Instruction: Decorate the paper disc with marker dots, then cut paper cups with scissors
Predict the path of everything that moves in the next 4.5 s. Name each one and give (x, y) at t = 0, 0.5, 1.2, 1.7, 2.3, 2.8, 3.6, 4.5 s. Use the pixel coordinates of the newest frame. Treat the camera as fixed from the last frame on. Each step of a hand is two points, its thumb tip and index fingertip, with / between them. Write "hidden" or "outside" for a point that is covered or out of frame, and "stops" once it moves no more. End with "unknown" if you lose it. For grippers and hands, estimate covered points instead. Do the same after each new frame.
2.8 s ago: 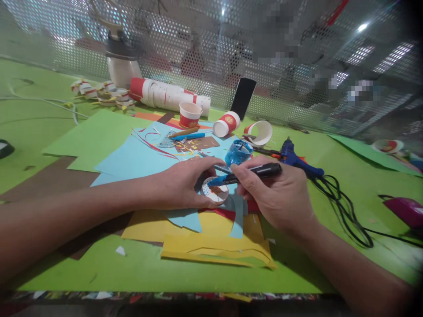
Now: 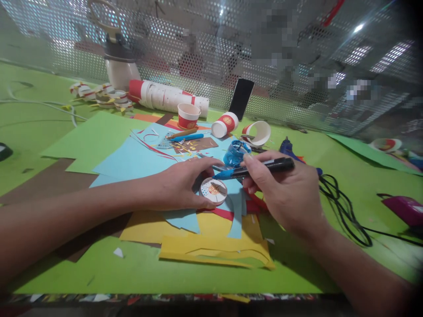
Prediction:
black marker with blue tip: (254, 170) (251, 172) (248, 173) (245, 181) (256, 170) (252, 174) (247, 176) (247, 177)
right hand: (247, 156)/(248, 172) (242, 162)/(245, 173) (239, 163)/(242, 174) (232, 176)/(235, 182) (247, 158)/(253, 174) (243, 161)/(249, 179) (236, 167)/(243, 180) (239, 167)/(246, 182)

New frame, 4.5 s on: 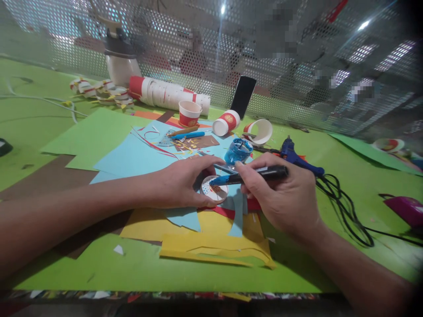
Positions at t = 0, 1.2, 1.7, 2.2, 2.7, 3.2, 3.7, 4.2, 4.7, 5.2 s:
black marker with blue tip: (249, 176) (251, 174) (249, 173) (248, 173) (283, 157) (277, 153) (290, 129) (279, 96) (272, 125) (256, 136)
right hand: (240, 166)/(247, 181) (241, 162)/(246, 177) (239, 162)/(246, 177) (235, 162)/(247, 178) (295, 135)/(281, 156) (282, 135)/(268, 150) (303, 125)/(288, 123) (283, 84)/(279, 87) (275, 105)/(273, 108) (246, 134)/(247, 139)

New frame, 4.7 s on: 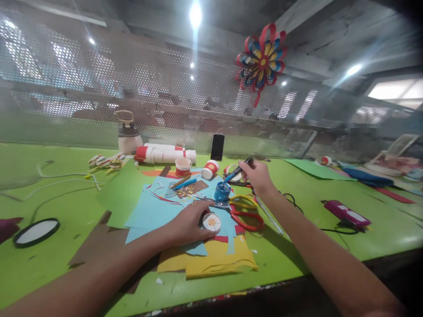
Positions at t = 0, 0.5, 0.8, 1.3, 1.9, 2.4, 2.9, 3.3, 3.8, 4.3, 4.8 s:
black marker with blue tip: (239, 171) (231, 179) (238, 175) (239, 183) (235, 196) (235, 200) (229, 203) (227, 205) (227, 206) (226, 209) (231, 202)
right hand: (236, 161)/(236, 161) (224, 179)/(226, 181) (236, 170)/(238, 174) (244, 168)/(248, 180) (238, 183)/(237, 191) (234, 195)/(234, 199) (228, 200)/(229, 203) (226, 202)/(227, 205) (225, 205)/(225, 207) (223, 210)/(222, 211) (231, 199)/(231, 203)

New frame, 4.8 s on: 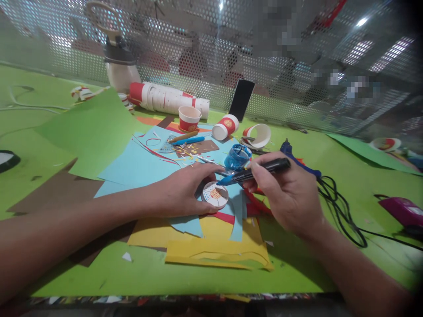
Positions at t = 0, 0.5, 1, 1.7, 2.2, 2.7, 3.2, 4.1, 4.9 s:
black marker with blue tip: (254, 173) (246, 176) (245, 176) (260, 169) (247, 177) (244, 178) (244, 176) (258, 172) (260, 172)
left hand: (219, 209)/(225, 172) (217, 207)/(227, 173) (218, 209)/(226, 172) (220, 208)/(225, 172) (218, 208)/(226, 170) (219, 208)/(226, 171) (219, 208)/(226, 171) (221, 216)/(227, 172) (218, 208)/(226, 162)
right hand: (254, 168)/(252, 174) (245, 172)/(244, 176) (244, 171)/(246, 177) (263, 159)/(262, 169) (245, 172)/(246, 177) (243, 174)/(243, 177) (243, 170)/(247, 177) (257, 165)/(256, 170) (260, 164)/(259, 172)

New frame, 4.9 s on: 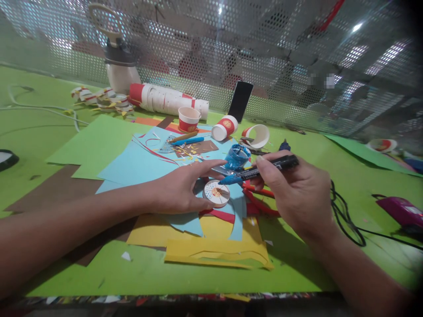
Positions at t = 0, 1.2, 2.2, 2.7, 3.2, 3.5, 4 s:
black marker with blue tip: (258, 171) (249, 177) (249, 176) (246, 177) (245, 178) stops
right hand: (258, 163)/(257, 171) (245, 174)/(244, 175) (246, 171)/(245, 177) (243, 175)/(243, 178) (242, 176)/(242, 177) (240, 174)/(240, 177) (238, 178)/(239, 181)

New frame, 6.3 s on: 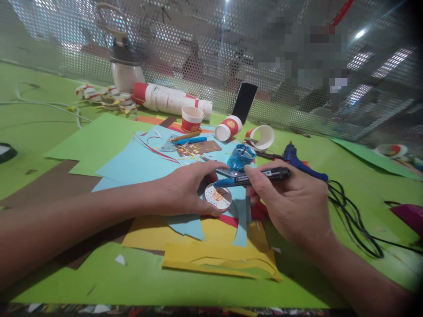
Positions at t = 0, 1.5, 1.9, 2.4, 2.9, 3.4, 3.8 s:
black marker with blue tip: (252, 178) (254, 178) (253, 179) (253, 180) (270, 175) (267, 172) (254, 178)
right hand: (248, 169)/(251, 181) (246, 172)/(246, 178) (246, 171)/(247, 181) (246, 173)/(246, 181) (267, 162)/(266, 174) (266, 164)/(257, 170) (249, 177)/(245, 178)

